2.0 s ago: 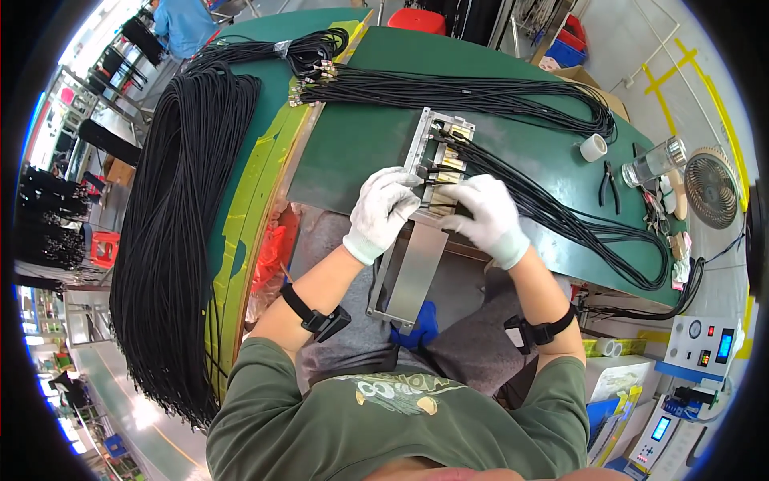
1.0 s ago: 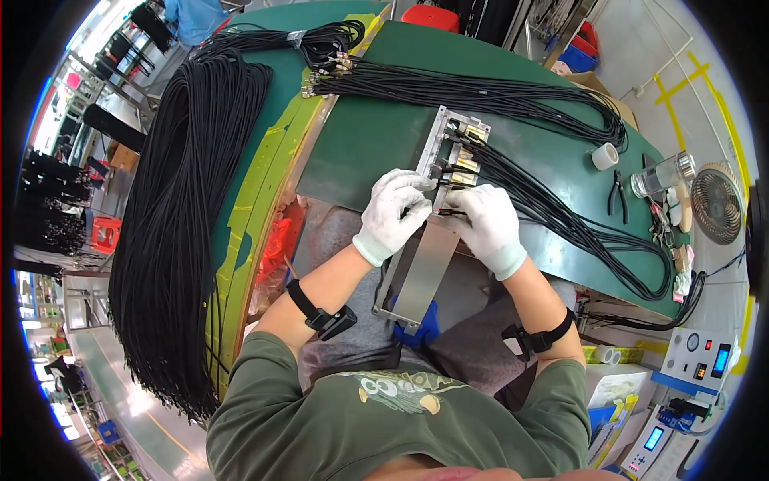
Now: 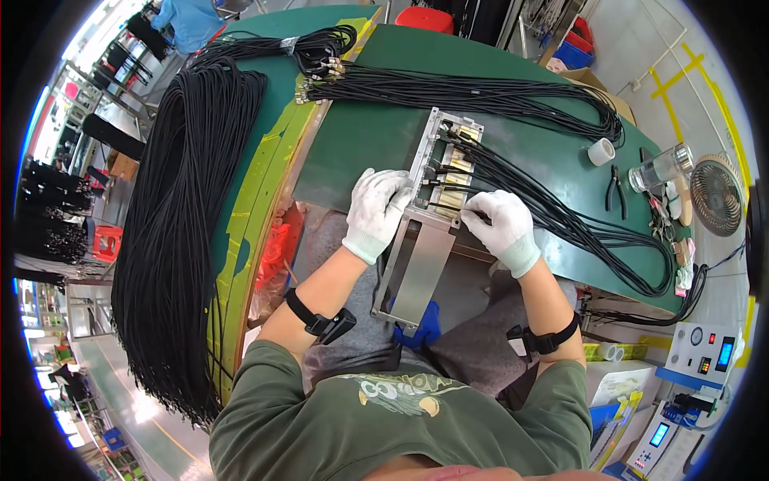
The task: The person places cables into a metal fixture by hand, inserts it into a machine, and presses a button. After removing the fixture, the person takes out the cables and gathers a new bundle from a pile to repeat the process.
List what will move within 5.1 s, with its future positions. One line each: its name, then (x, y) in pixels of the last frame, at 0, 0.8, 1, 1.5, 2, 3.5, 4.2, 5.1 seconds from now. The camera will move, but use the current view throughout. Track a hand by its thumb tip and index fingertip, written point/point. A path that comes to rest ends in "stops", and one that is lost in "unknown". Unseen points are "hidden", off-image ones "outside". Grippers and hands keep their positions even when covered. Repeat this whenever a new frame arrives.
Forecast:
black cable with metal connector: hidden (469, 183) (459, 194) (465, 194) (462, 194) (468, 192) hidden hidden
left hand: (407, 194)/(407, 185) (435, 219)/(436, 205) (428, 197)/(418, 188) (448, 202)/(442, 198) (414, 182)/(412, 175) (419, 179)/(411, 175) (427, 200)/(425, 198) (412, 179)/(409, 170)
right hand: (464, 216)/(470, 213) (480, 189)/(486, 184) (475, 202)/(479, 196) (476, 206)/(484, 201) (477, 203)/(481, 200) (482, 196)/(486, 191) (448, 208)/(453, 195) (472, 200)/(476, 196)

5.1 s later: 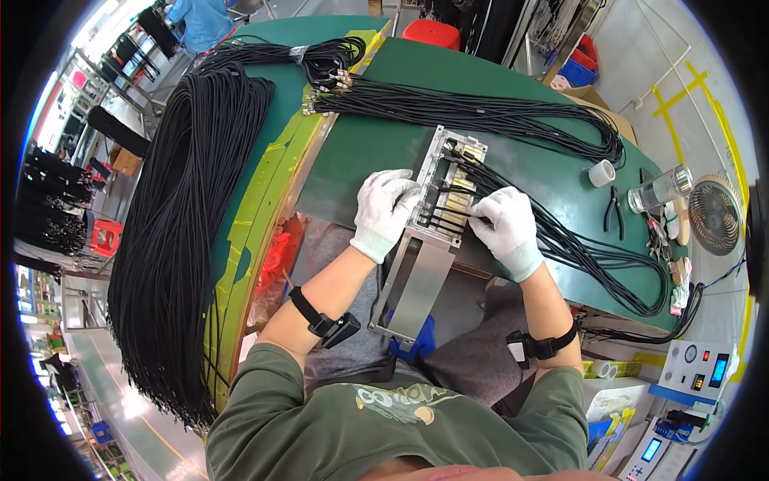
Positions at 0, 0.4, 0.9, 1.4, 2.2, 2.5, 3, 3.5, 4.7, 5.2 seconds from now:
black cable with metal connector: hidden hidden hidden (477, 192) (473, 200) (485, 182) (466, 209) (461, 213) hidden hidden
black cable with metal connector: hidden hidden hidden hidden hidden hidden hidden hidden (477, 177) (449, 196)
left hand: (415, 196)/(412, 187) (417, 197)/(417, 186) (448, 226)/(447, 194) (442, 219)/(443, 203) (429, 195)/(414, 197) (418, 189)/(412, 185) (413, 186)/(411, 178) (415, 187)/(413, 180) (430, 193)/(430, 182) (427, 193)/(423, 190)
right hand: (473, 219)/(477, 215) (474, 218)/(478, 215) (468, 221)/(474, 217) (491, 190)/(497, 189) (483, 214)/(486, 209) (488, 188)/(493, 188) (476, 213)/(481, 214) (471, 217)/(480, 221) (491, 184)/(496, 179) (459, 205)/(462, 198)

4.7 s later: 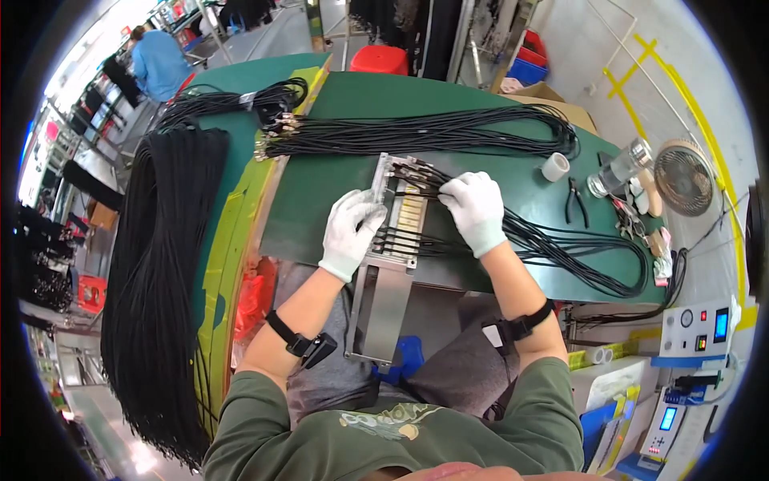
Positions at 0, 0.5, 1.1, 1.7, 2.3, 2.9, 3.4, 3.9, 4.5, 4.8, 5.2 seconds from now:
black cable with metal connector: (428, 196) (401, 220) (423, 222) hidden hidden hidden hidden hidden hidden hidden hidden
black cable with metal connector: hidden hidden hidden (422, 199) (418, 206) (397, 217) (400, 217) (401, 226) (418, 213) (420, 213) (418, 219)
left hand: (384, 220)/(382, 209) (380, 221)/(375, 218) (368, 207)/(366, 201) (405, 238)/(408, 221) (374, 202)/(366, 199) (387, 222)/(386, 215) (383, 217)/(383, 208) (394, 231)/(391, 220) (372, 207)/(362, 208) (369, 205)/(365, 201) (402, 234)/(402, 212)
right hand: (442, 200)/(446, 194) (411, 226)/(414, 219) (438, 226)/(439, 221) (435, 215)/(437, 208) (435, 214)/(437, 208) (397, 234)/(400, 219) (406, 220)/(409, 204) (401, 233)/(398, 224) (429, 218)/(432, 215) (433, 218)/(437, 217) (425, 223)/(430, 220)

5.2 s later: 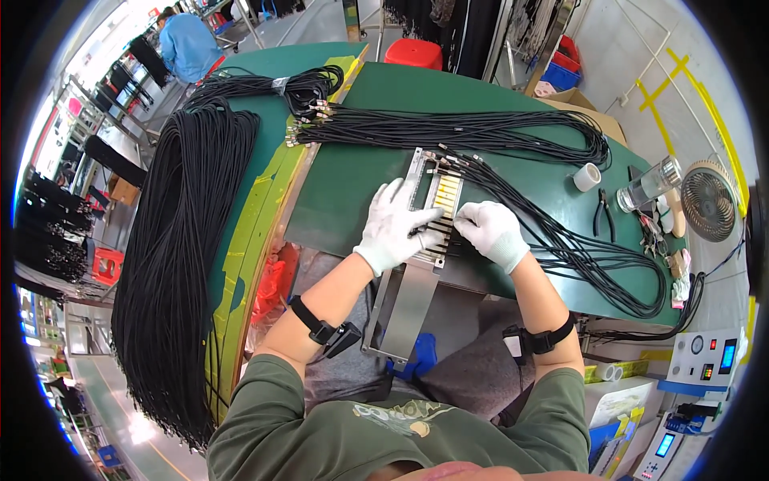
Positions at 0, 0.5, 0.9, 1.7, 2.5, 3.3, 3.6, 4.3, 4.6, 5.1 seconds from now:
black cable with metal connector: hidden (474, 185) (443, 208) (452, 211) hidden hidden hidden hidden hidden hidden
black cable with metal connector: hidden hidden hidden hidden (474, 189) (452, 213) (452, 214) hidden hidden hidden
black cable with metal connector: hidden hidden hidden hidden hidden hidden hidden (466, 189) (465, 199) (440, 208)
left hand: (431, 231)/(433, 209) (431, 225)/(432, 210) (420, 208)/(416, 206) (403, 196)/(399, 191) (433, 233)/(436, 221) (410, 205)/(405, 202) (404, 201)/(403, 194) (437, 234)/(440, 215) (422, 203)/(413, 197) (415, 205)/(409, 204)
right hand: (455, 222)/(460, 220) (486, 194)/(488, 194) (447, 219)/(451, 201) (462, 212)/(470, 214) (485, 195)/(491, 189) (463, 221)/(463, 217) (462, 216)/(470, 216) (475, 199)/(479, 193) (476, 206)/(481, 203) (448, 218)/(451, 210)

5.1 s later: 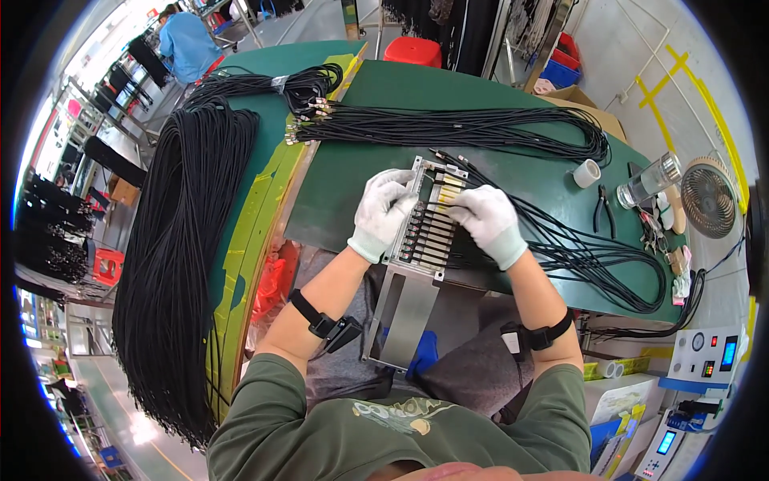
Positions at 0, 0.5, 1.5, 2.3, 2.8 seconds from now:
black cable with metal connector: hidden hidden (466, 183) (438, 212) (437, 201)
left hand: (415, 202)/(408, 201) (404, 192)/(401, 188) (437, 222)/(441, 208) (432, 214)/(423, 204) (415, 196)/(406, 199)
right hand: (447, 214)/(451, 206) (468, 207)/(472, 205) (476, 191)/(481, 187) (435, 223)/(440, 210) (447, 210)/(448, 199)

